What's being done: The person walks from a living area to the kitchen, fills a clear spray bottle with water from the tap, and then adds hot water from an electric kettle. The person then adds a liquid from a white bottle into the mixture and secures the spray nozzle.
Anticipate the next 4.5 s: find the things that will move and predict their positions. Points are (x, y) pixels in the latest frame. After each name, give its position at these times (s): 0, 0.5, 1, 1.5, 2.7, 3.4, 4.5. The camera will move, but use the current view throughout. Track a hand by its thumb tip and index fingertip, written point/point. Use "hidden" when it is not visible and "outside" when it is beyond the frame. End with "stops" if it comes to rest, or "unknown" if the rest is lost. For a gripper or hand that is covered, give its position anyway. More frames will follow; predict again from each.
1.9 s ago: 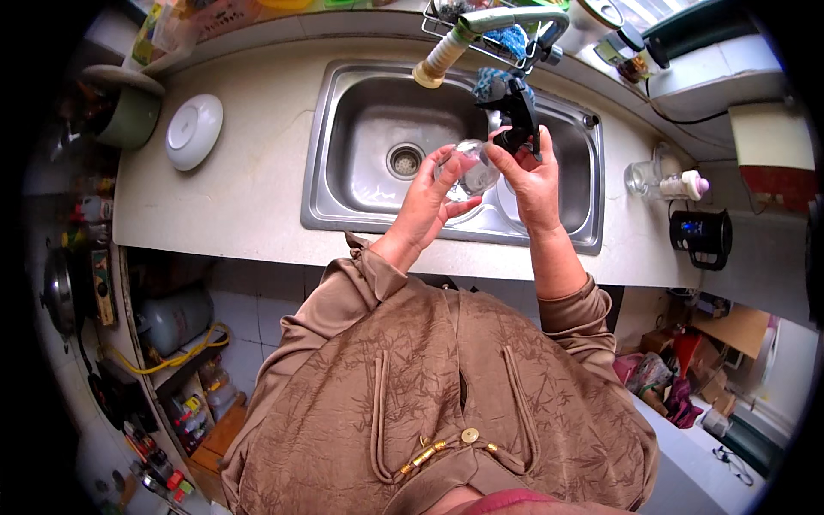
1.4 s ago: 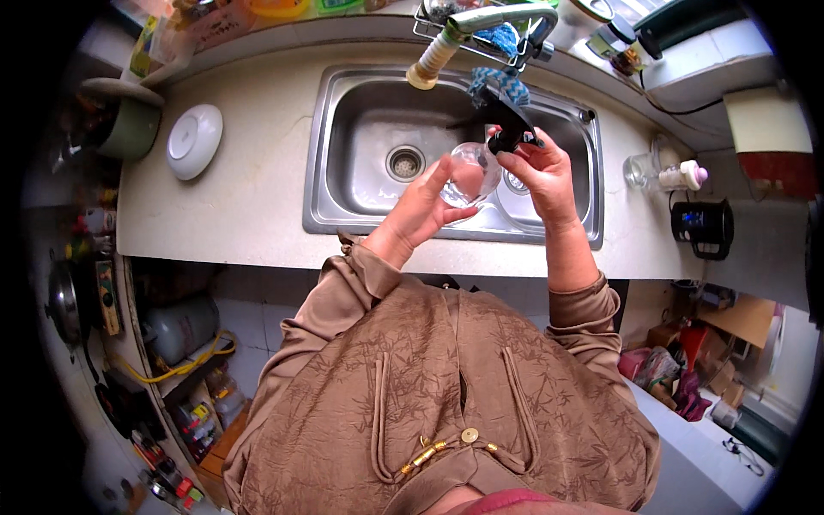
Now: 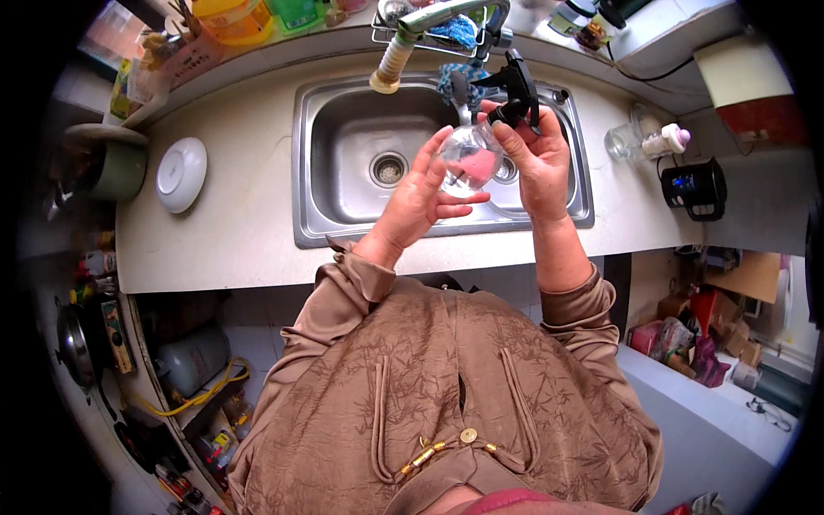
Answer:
clear round spray bottle: (467, 160) (460, 145) (455, 150) (479, 171) (454, 160) (407, 151) (411, 151)
black trigger spray nozzle: (514, 90) (522, 89) (514, 94) (527, 103) (482, 87) (437, 77) (426, 84)
left hand: (439, 160)/(449, 131) (446, 163)/(432, 119) (463, 180)/(423, 127) (436, 162)/(478, 157) (407, 155)/(456, 146) (391, 169)/(381, 134) (409, 173)/(389, 128)
right hand: (498, 131)/(509, 112) (508, 126)/(514, 105) (501, 123)/(510, 110) (521, 138)/(505, 107) (489, 115)/(467, 89) (431, 118)/(430, 90) (449, 113)/(430, 73)

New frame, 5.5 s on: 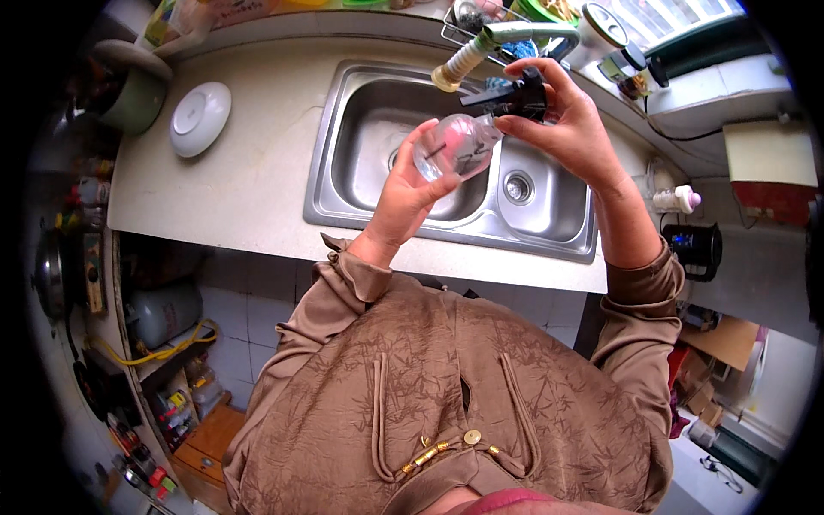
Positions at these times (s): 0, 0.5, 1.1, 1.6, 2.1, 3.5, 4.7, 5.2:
clear round spray bottle: (456, 147) (454, 150) (451, 158) (473, 192) (553, 252) (611, 250) stops
black trigger spray nozzle: (515, 97) (503, 84) (490, 87) (503, 138) (577, 228) (638, 250) stops
tall clear water bottle: (639, 191) (639, 191) (639, 191) (639, 191) (639, 191) (626, 215) (607, 262) (592, 272)
white bottle lid with pink knob and filter tube: (678, 200) (678, 200) (678, 200) (678, 200) (678, 200) (688, 231) (718, 243) (681, 219)
left hand: (456, 181)/(433, 123) (457, 187)/(435, 126) (462, 195)/(430, 136) (482, 222)/(466, 168) (563, 256)/(559, 230) (613, 208)/(602, 192) (655, 299)/(656, 263) (644, 304)/(642, 269)
right hand: (501, 122)/(511, 75) (516, 130)/(499, 98) (487, 128)/(481, 94) (488, 180)/(491, 162) (578, 255)/(584, 231) (670, 234)/(689, 216) (717, 249)/(719, 241) (659, 213)/(683, 216)

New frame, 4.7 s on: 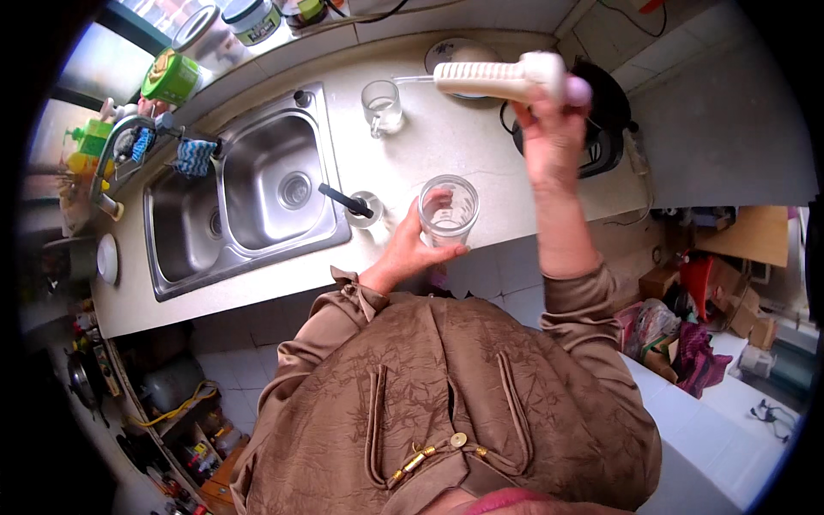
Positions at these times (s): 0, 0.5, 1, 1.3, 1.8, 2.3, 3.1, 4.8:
tall clear water bottle: (447, 212) (433, 232) (430, 222) (430, 214) (434, 215) (420, 213) (438, 172) (451, 160)
white bottle lid with pink knob and filter tube: (521, 80) (472, 93) (455, 118) (454, 121) (451, 121) (428, 109) (421, 109) (421, 109)
black electric kettle: (595, 126) (595, 126) (595, 126) (595, 126) (595, 126) (595, 126) (595, 126) (573, 181)
left hand: (464, 251)/(446, 191) (452, 265)/(432, 211) (451, 255)/(428, 202) (453, 249)/(428, 196) (455, 249)/(430, 197) (444, 247)/(415, 195) (459, 198)/(423, 155) unknown
right hand: (535, 91)/(565, 77) (447, 110)/(486, 85) (453, 155)/(461, 140) (450, 161)/(462, 144) (445, 161)/(459, 141) (417, 145)/(436, 130) (573, 177)/(596, 169) (631, 208)/(629, 196)

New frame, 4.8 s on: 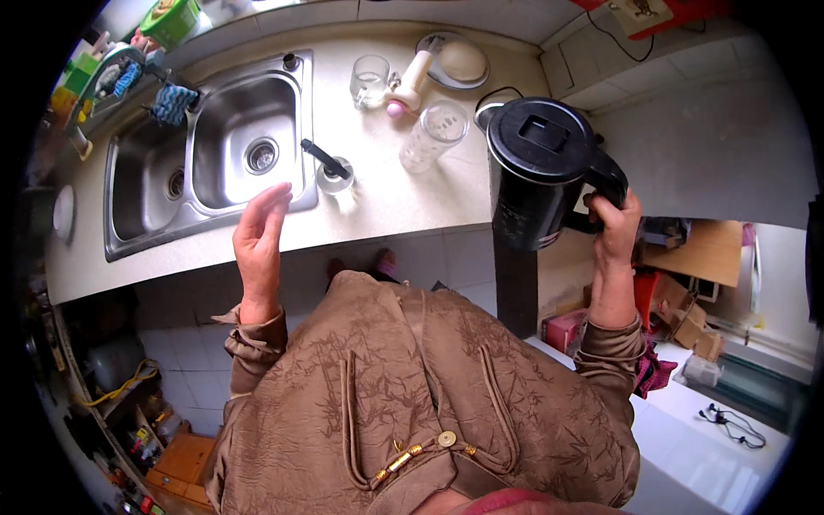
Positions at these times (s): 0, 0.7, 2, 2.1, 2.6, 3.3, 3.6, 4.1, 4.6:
right hand: (595, 198)/(595, 187) (597, 184)/(594, 168) (608, 179)/(605, 165) (608, 179)/(605, 164) (609, 175)/(607, 166) (601, 169)/(600, 163) (603, 167)/(602, 161) (597, 164)/(597, 160) (591, 165)/(590, 150)

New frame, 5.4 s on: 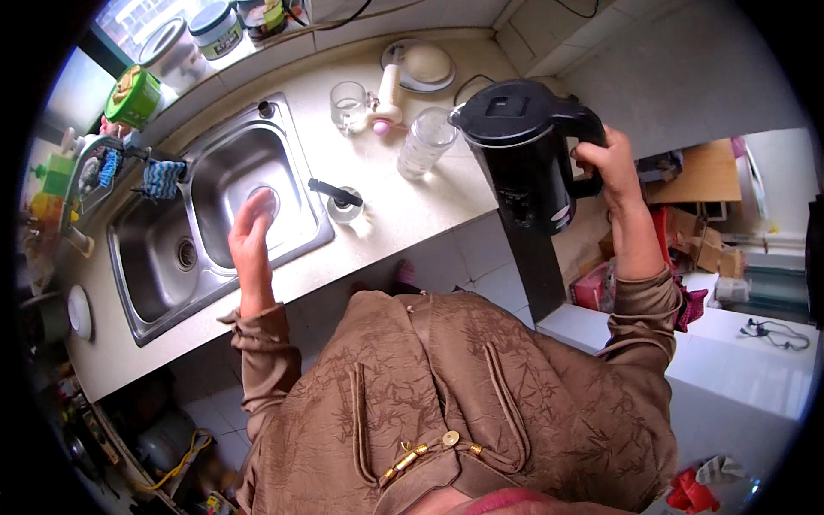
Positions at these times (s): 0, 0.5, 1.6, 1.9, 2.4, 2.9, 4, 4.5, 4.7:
black electric kettle: (521, 152) (528, 157) (537, 179) (514, 187) (457, 218) (271, 281) (167, 280) (177, 277) (183, 275)
clear glass mug: (349, 107) (349, 107) (264, 162) (240, 210) (219, 260) (175, 280) (162, 282) (166, 277) (169, 274)
left hand: (265, 213)/(264, 192) (346, 129)/(333, 123) (254, 185)/(270, 187) (234, 234)/(252, 233) (222, 276)/(236, 284) (187, 294)/(202, 295) (174, 292)/(190, 294) (179, 286)/(194, 291) (181, 284)/(196, 290)
right hand: (580, 148)/(574, 140) (585, 174)/(583, 164) (599, 208)/(594, 194) (584, 217)/(579, 206) (535, 237)/(530, 229) (329, 305)/(315, 289) (161, 265)/(160, 245) (172, 261)/(172, 239) (180, 258)/(179, 235)

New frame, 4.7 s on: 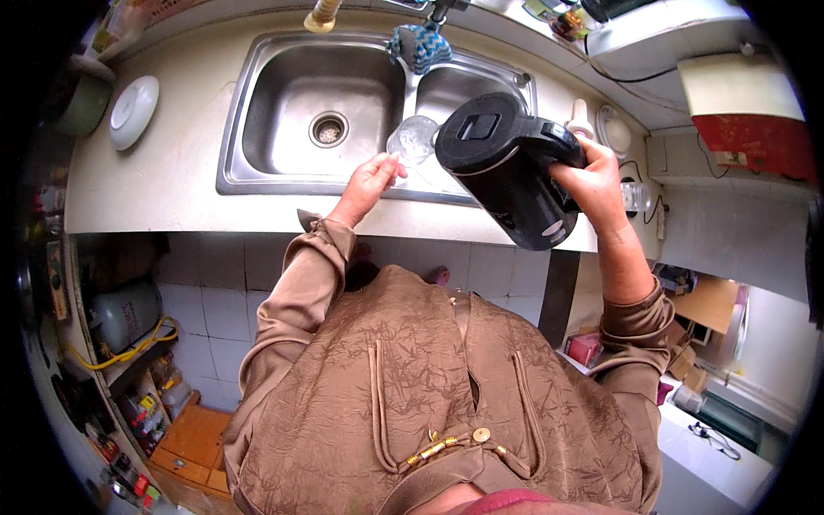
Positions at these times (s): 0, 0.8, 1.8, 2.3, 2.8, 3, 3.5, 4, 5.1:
black electric kettle: (509, 167) (525, 181) (612, 270) (633, 325) (644, 329) (657, 317) (676, 246) (663, 200) (658, 186)
clear glass mug: (413, 140) (444, 146) (545, 143) (578, 141) stops
left hand: (394, 157)/(402, 176) (419, 159)/(423, 179) (501, 138)/(500, 158) (545, 134)/(542, 144) (541, 135)/(542, 144) (543, 133)/(537, 141) (440, 111)/(425, 98) (530, 224)/(521, 210) (607, 234)/(604, 218)
right hand: (551, 162)/(546, 141) (572, 187)/(566, 171) (629, 322)/(639, 311) (637, 374)/(642, 369) (649, 371)/(652, 366) (661, 356)/(663, 350) (679, 274)/(683, 275) (668, 220)/(669, 220) (663, 203)/(666, 197)

